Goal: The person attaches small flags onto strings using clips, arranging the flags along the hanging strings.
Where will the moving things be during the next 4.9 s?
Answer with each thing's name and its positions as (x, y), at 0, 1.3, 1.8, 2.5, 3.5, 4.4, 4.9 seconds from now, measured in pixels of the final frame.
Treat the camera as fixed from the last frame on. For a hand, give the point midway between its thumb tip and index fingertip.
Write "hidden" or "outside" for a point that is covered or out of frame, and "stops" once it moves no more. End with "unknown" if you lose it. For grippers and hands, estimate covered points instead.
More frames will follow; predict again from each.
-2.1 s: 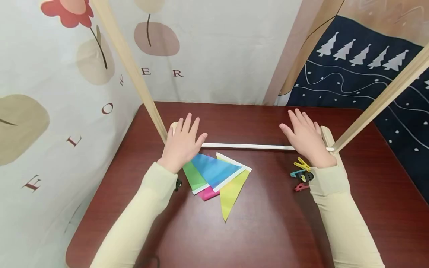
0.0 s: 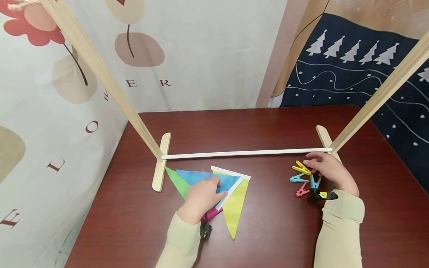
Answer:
blue triangular flag: (214, 181) (211, 174) (211, 173) (211, 172) (232, 170) (215, 153) (199, 128)
yellow clip: (302, 168) (296, 165) (295, 164) (296, 163) (304, 146) (281, 123) (268, 107)
left hand: (217, 191) (217, 189) (215, 187) (216, 190) (222, 175) (206, 149) (186, 127)
right hand: (300, 160) (291, 164) (289, 164) (288, 165) (299, 142) (280, 120) (268, 104)

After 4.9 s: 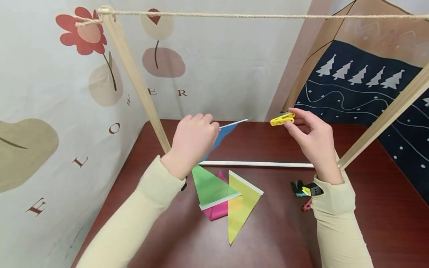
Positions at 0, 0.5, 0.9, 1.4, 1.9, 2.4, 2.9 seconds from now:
blue triangular flag: (224, 132) (217, 124) (209, 115) (195, 112) (184, 95) (177, 82) (164, 67)
yellow clip: (282, 119) (274, 111) (266, 100) (255, 90) (244, 81) (232, 61) (218, 45)
left hand: (206, 132) (195, 123) (186, 112) (182, 98) (163, 83) (146, 65) (127, 46)
right hand: (282, 116) (275, 112) (269, 103) (258, 94) (246, 84) (235, 62) (223, 47)

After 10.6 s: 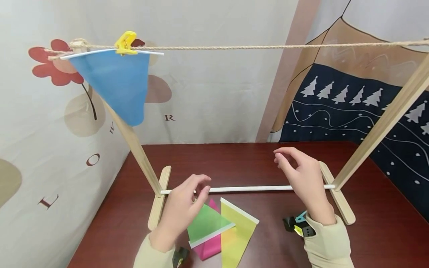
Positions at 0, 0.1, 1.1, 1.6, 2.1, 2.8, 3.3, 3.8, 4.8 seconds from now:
green triangular flag: (208, 225) (208, 225) (208, 225) (208, 225) (208, 225) (208, 225) (207, 227) (205, 218) (206, 210)
red clip: (309, 232) (309, 232) (309, 232) (309, 232) (309, 232) (309, 232) (304, 232) (296, 217) (284, 210)
teal clip: (301, 217) (301, 217) (301, 217) (301, 217) (301, 217) (301, 217) (297, 217) (289, 211) hidden
left hand: (204, 185) (207, 188) (214, 206) (210, 215) (210, 214) (212, 219) (210, 221) (210, 230) (204, 220)
right hand: (271, 154) (273, 155) (296, 177) (302, 189) (307, 200) (306, 219) (295, 221) (289, 211) (274, 201)

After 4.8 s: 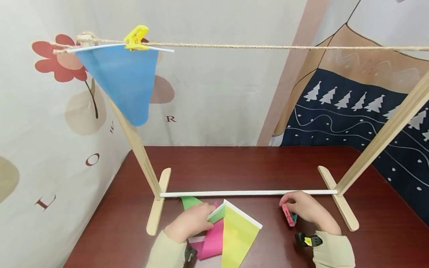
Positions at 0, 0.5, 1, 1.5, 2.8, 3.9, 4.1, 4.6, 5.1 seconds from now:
green triangular flag: (212, 214) (211, 215) (209, 215) (211, 216) (203, 216) (206, 219) stops
red clip: (288, 215) (285, 217) (282, 217) (283, 219) (280, 217) (280, 215) (280, 215) (280, 215) (284, 214)
left hand: (205, 224) (202, 226) (196, 227) (205, 221) (192, 208) (192, 212) (193, 213) (195, 212) (198, 210)
right hand: (277, 205) (277, 208) (273, 208) (272, 212) (275, 209) stops

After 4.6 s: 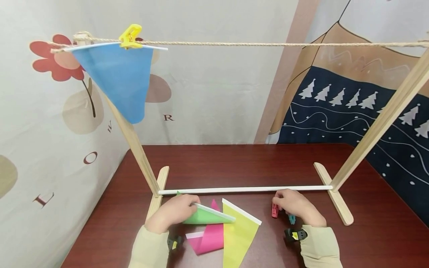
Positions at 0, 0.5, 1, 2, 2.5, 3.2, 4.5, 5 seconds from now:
green triangular flag: (204, 216) (205, 216) (205, 218) (205, 214) (207, 214) (208, 205) (204, 206) (209, 203)
red clip: (276, 210) (279, 209) (280, 207) (277, 200) (272, 196) (272, 196) (267, 193) (268, 195)
left hand: (192, 208) (195, 206) (194, 209) (193, 205) (192, 206) (192, 200) stops
right hand: (271, 204) (272, 203) (273, 200) (268, 193) (267, 192) (267, 195) (266, 190) (266, 191)

